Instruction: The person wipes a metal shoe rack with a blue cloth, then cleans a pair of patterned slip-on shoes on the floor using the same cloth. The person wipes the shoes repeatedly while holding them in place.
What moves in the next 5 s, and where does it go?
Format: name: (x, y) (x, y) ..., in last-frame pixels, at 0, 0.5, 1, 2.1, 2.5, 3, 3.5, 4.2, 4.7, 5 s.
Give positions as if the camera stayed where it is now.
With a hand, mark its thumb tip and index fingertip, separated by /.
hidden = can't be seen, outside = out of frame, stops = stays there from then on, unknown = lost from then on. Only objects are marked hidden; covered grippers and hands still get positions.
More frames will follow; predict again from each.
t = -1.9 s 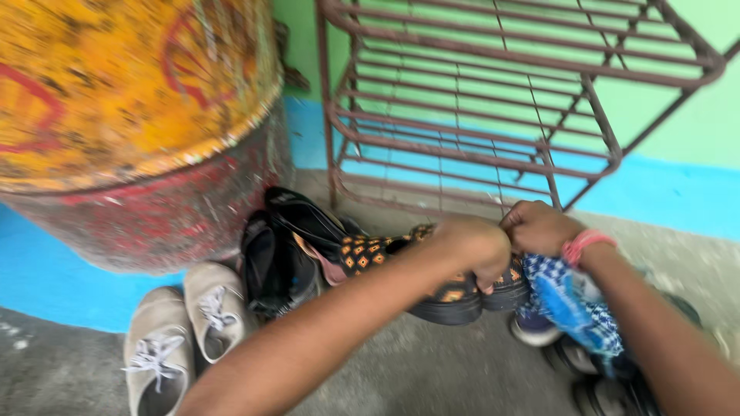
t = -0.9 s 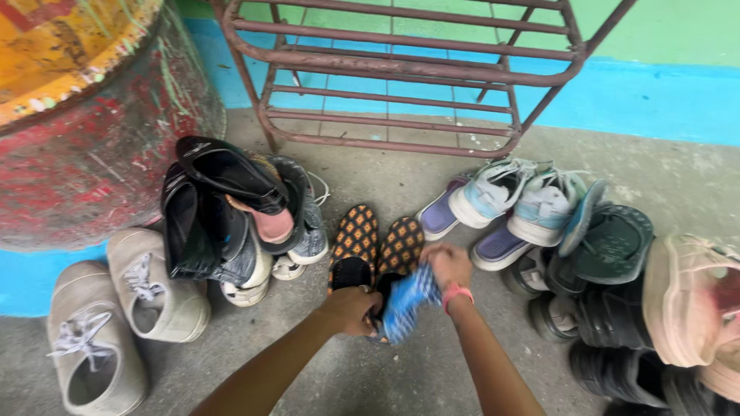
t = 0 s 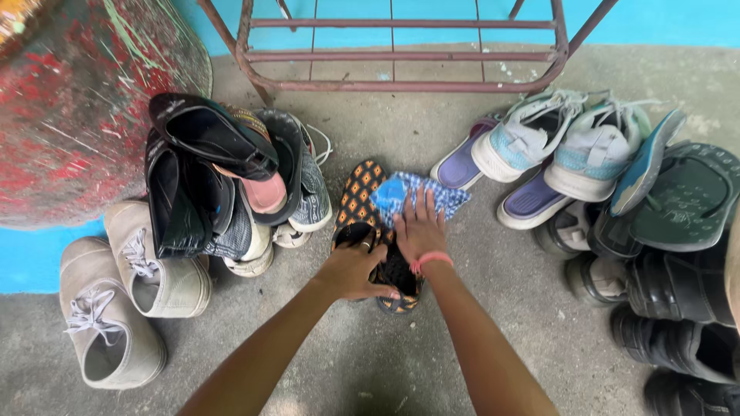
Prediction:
blue checkered cloth: (416, 196) (418, 208) (414, 207) (414, 191) (412, 210) (414, 197) (416, 190) (442, 193) (419, 195) (392, 205)
orange-patterned black slip-on shoe: (400, 257) (404, 253) (404, 254) (403, 252) (403, 250) (403, 248) (400, 250) (405, 238) stops
left hand: (394, 298)/(378, 259) (393, 273)/(388, 252) (392, 273)/(394, 245) (390, 273)/(394, 249) (389, 272)/(391, 249) (390, 271)/(394, 248) (388, 273)/(391, 251) (391, 263)/(378, 234) (386, 260)/(380, 245) (389, 260)/(381, 231)
right hand: (396, 215)/(409, 191) (391, 227)/(407, 209) (402, 233)/(406, 209) (404, 213)/(406, 183) (402, 237)/(404, 212) (406, 226)/(405, 193) (407, 214)/(408, 182) (444, 193)/(456, 192) (419, 184)/(429, 183) (384, 226)/(393, 206)

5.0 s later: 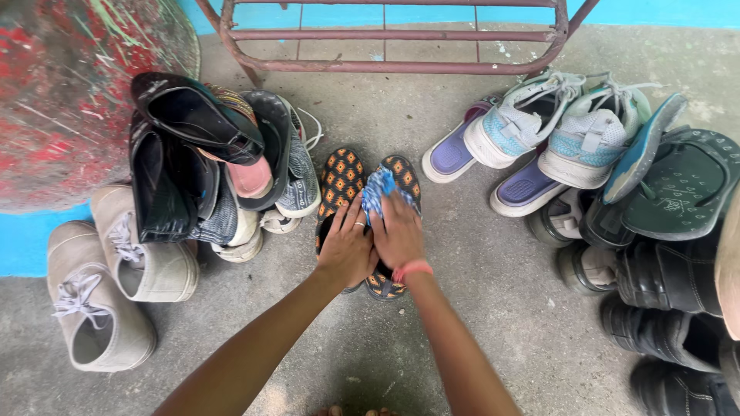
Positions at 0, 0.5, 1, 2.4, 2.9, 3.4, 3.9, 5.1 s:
blue checkered cloth: (384, 192) (396, 170) (392, 177) (403, 180) (403, 180) (405, 190) (390, 185) (385, 192)
left hand: (379, 247)/(372, 218) (381, 248)/(376, 222) (382, 247)/(376, 225) (382, 247)/(378, 221) (381, 249)/(378, 223) (383, 254)/(386, 224) (375, 257)/(386, 238) (378, 250)/(379, 240)
right hand: (375, 213)/(385, 193) (393, 191)/(402, 171) (397, 201)/(399, 181) (403, 205)/(412, 185) (407, 208)/(414, 181) (417, 201)/(420, 192) (397, 200)/(384, 180) (398, 215)/(381, 187)

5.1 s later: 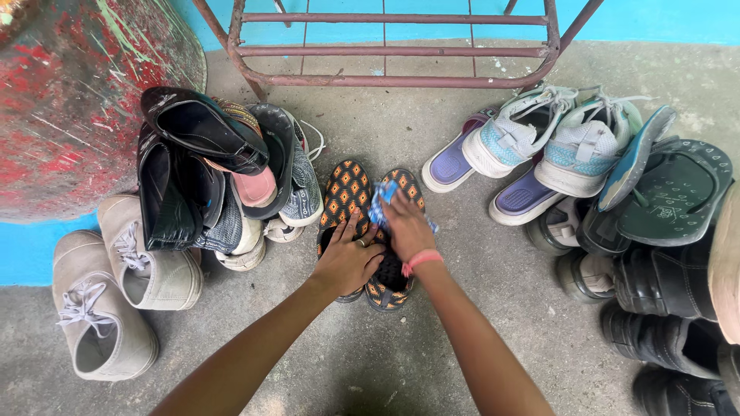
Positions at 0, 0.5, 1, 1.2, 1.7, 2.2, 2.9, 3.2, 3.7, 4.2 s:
blue checkered cloth: (385, 202) (384, 212) (393, 193) (385, 212) (397, 186) (393, 192) (391, 241) (385, 204) (391, 188) (390, 199)
right hand: (399, 225)/(381, 198) (392, 235)/(380, 207) (393, 215)/(387, 184) (388, 234)/(383, 208) (394, 208)/(393, 177) (398, 218)/(396, 185) (405, 247)/(396, 242) (381, 234)/(370, 203) (398, 208)/(386, 174) (402, 224)/(387, 187)

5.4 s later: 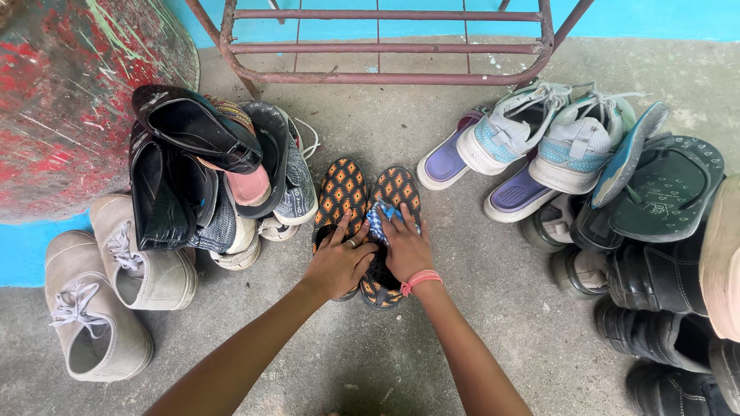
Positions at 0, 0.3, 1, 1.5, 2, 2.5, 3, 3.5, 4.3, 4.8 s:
blue checkered cloth: (385, 217) (379, 231) (386, 178) (382, 207) (387, 188) (386, 193) (384, 209) (388, 190) (394, 215) (388, 205)
left hand: (371, 258)/(373, 250) (369, 258)/(370, 252) (371, 259)/(372, 250) (370, 259)/(372, 250) (370, 259)/(373, 250) (369, 259)/(373, 250) (370, 259)/(373, 251) (369, 260)/(373, 252) (372, 261)/(371, 246) (408, 273)/(400, 269)
right hand: (391, 246)/(379, 207) (383, 254)/(377, 223) (398, 199)/(390, 164) (386, 235)/(386, 196) (391, 213)/(392, 174) (393, 219)/(389, 179) (388, 236)/(388, 203) (393, 217)/(390, 179) (398, 233)/(400, 204) (394, 223)/(394, 200)

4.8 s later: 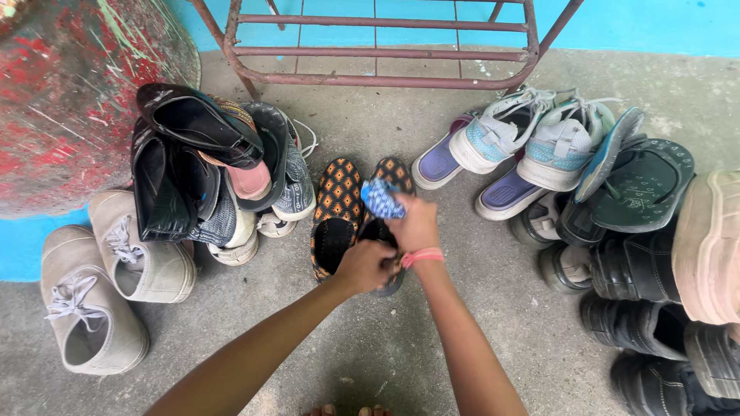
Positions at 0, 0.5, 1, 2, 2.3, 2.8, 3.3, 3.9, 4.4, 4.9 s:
blue checkered cloth: (382, 199) (371, 212) (367, 179) (356, 212) (372, 173) (361, 205) (370, 207) (389, 171) (389, 163) (381, 181)
orange-patterned black slip-on shoe: (386, 229) (378, 202) (371, 213) (377, 200) (370, 216) (375, 207) (382, 203) (375, 216) stops
left hand: (400, 266)/(393, 263) (362, 232)/(370, 227) (356, 226)/(363, 237) (354, 234)/(362, 239) (356, 229)/(364, 236) (358, 234)/(367, 235) (360, 239)/(366, 243) (364, 239)/(354, 250) (363, 237)/(364, 246) (360, 237)/(355, 249)
right hand: (388, 216)/(388, 194) (370, 239)/(384, 203) (356, 206)/(387, 167) (355, 230)/(356, 212) (374, 186)/(377, 165) (366, 222)/(368, 203) (367, 228)/(374, 203) (385, 191)/(394, 164) (386, 181)/(394, 157) (373, 205)/(382, 175)

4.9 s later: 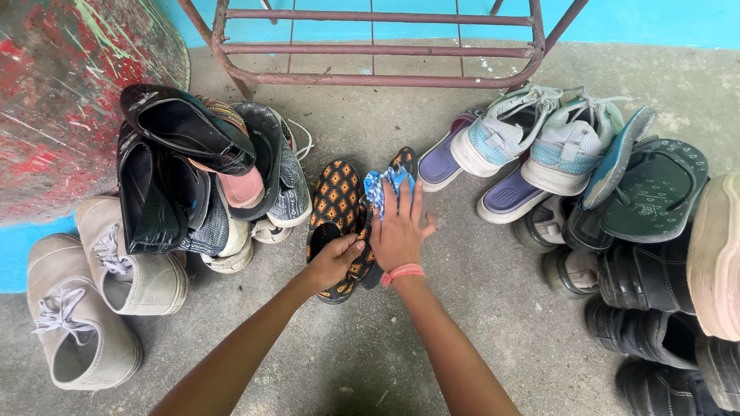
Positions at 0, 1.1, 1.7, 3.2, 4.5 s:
blue checkered cloth: (385, 187) (392, 160) (371, 202) (399, 199) (410, 198)
orange-patterned black slip-on shoe: (377, 222) (377, 226) (375, 222) (387, 231) (386, 245)
left hand: (363, 244)/(358, 256) (362, 242)/(365, 253) (364, 242)/(364, 253) (386, 280)/(369, 249) (372, 288)/(364, 260)
right hand: (377, 212)/(387, 181) (391, 181)/(398, 152) (372, 223)/(377, 196) (393, 223)/(405, 194) (406, 217)/(421, 191)

